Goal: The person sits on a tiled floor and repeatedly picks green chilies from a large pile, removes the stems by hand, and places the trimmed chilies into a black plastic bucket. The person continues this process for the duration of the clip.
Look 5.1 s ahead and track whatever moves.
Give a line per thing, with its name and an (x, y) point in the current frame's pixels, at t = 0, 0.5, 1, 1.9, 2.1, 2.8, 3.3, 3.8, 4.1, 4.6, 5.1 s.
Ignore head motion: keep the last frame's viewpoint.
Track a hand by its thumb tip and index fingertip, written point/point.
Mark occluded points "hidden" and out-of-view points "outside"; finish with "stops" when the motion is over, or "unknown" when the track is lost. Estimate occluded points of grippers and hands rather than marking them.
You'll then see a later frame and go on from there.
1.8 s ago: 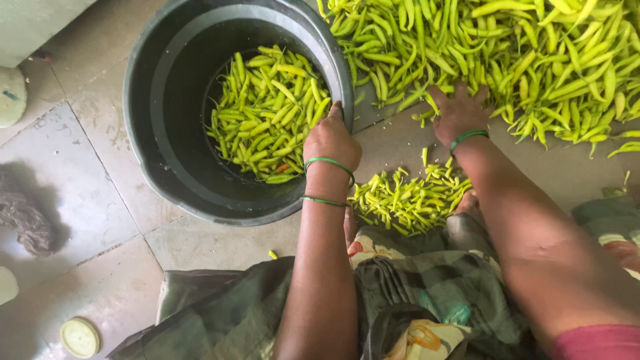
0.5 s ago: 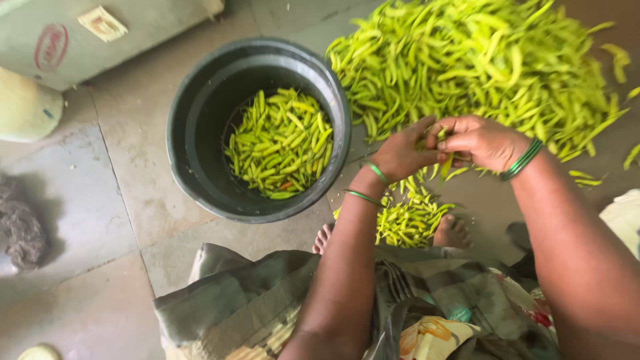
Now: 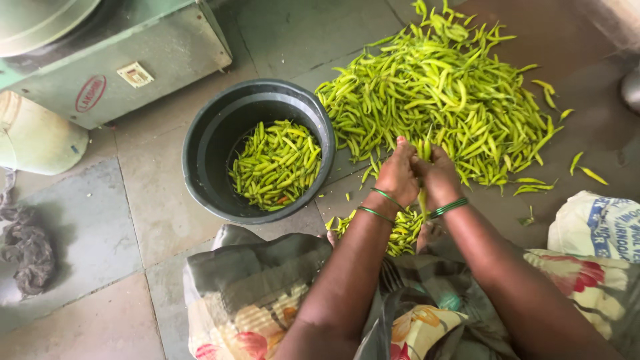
handful of green chilies: (424, 160) (450, 182) (462, 178) (415, 156) (412, 156) (428, 161) (428, 162) (450, 161) (453, 162) (404, 154) (446, 143)
left hand: (403, 138)/(425, 142) (415, 159)/(418, 137) (405, 162)/(403, 166) (393, 166)/(390, 171) (403, 181)/(395, 182) (410, 149)/(410, 147) (409, 149)/(406, 147) (407, 153)/(408, 156) (404, 155)/(404, 159) (395, 160)/(388, 160) (428, 171)/(431, 176)
right hand: (412, 158)/(414, 149) (445, 154)/(437, 153) (450, 152)/(440, 149) (390, 139)/(385, 118) (391, 128)/(379, 118) (428, 132)/(406, 125) (421, 140)/(407, 134) (443, 126)/(432, 121) (433, 136)/(432, 129) (375, 144)/(366, 112) (455, 96)/(445, 100)

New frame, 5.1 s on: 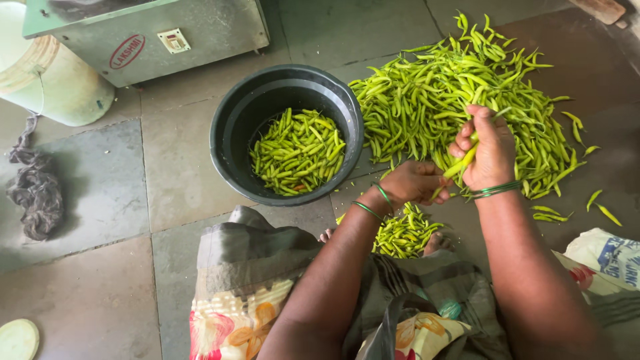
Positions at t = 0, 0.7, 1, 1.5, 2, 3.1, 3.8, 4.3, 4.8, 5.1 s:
handful of green chilies: (468, 155) (471, 169) (472, 170) (433, 132) (452, 151) (467, 149) (460, 150) (420, 138) (441, 142) (434, 145)
left hand: (445, 179)/(446, 186) (430, 165)/(436, 166) (432, 164)/(433, 171) (415, 184)/(407, 181) (437, 161)/(439, 171) (411, 140)/(414, 146) (431, 160)/(424, 166) (423, 180)/(412, 171) (428, 160)/(439, 169) (419, 162)/(422, 168)
right hand: (485, 111)/(474, 114) (456, 149)/(452, 149) (454, 154)/(451, 152) (410, 130)/(417, 100) (452, 126)/(445, 120) (449, 151)/(451, 149) (447, 147)/(454, 145) (400, 131)/(400, 109) (452, 136)/(441, 127) (435, 149)/(430, 141)

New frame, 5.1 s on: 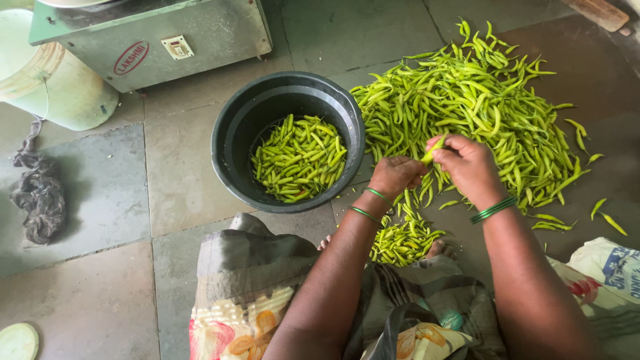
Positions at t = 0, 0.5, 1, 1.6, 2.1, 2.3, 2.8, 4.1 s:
handful of green chilies: hidden hidden (415, 184) (420, 177) (427, 163) (445, 162) (482, 176) (468, 169)
green chili: hidden hidden hidden hidden hidden (430, 162) (404, 146) (337, 125)
left hand: (420, 167)/(423, 173) (401, 173)/(400, 173) (393, 176)/(389, 170) (389, 178)/(386, 178) (405, 170)/(402, 177) (422, 158)/(419, 155) (421, 151)/(403, 134) (356, 132)/(341, 121)
right hand: (435, 154)/(430, 146) (397, 134)/(389, 102) (425, 229)/(425, 231) (411, 214)/(406, 210) (434, 172)/(434, 167) (454, 169)/(451, 160) (491, 166)/(489, 156) (450, 164)/(453, 163)

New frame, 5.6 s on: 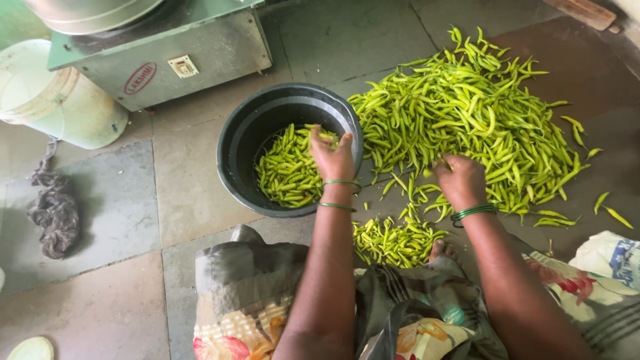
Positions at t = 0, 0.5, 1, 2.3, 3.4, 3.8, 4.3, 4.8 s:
handful of green chilies: (443, 168) (430, 196) (431, 192) (465, 188) (433, 183) (446, 164) (423, 167) hidden
left hand: (347, 134)/(317, 125) (387, 141)/(384, 127) (410, 135)/(409, 122) (432, 173)/(428, 166) (400, 154)/(397, 143) (427, 177)/(429, 182) (411, 180)/(407, 174) (382, 195)/(378, 184)
right hand: (435, 158)/(439, 154) (407, 176)/(406, 182) (419, 177)/(419, 177) (443, 165)/(444, 162) (442, 169)/(451, 131) (455, 155)/(455, 143) (419, 158)/(415, 148) (458, 172)/(457, 178)

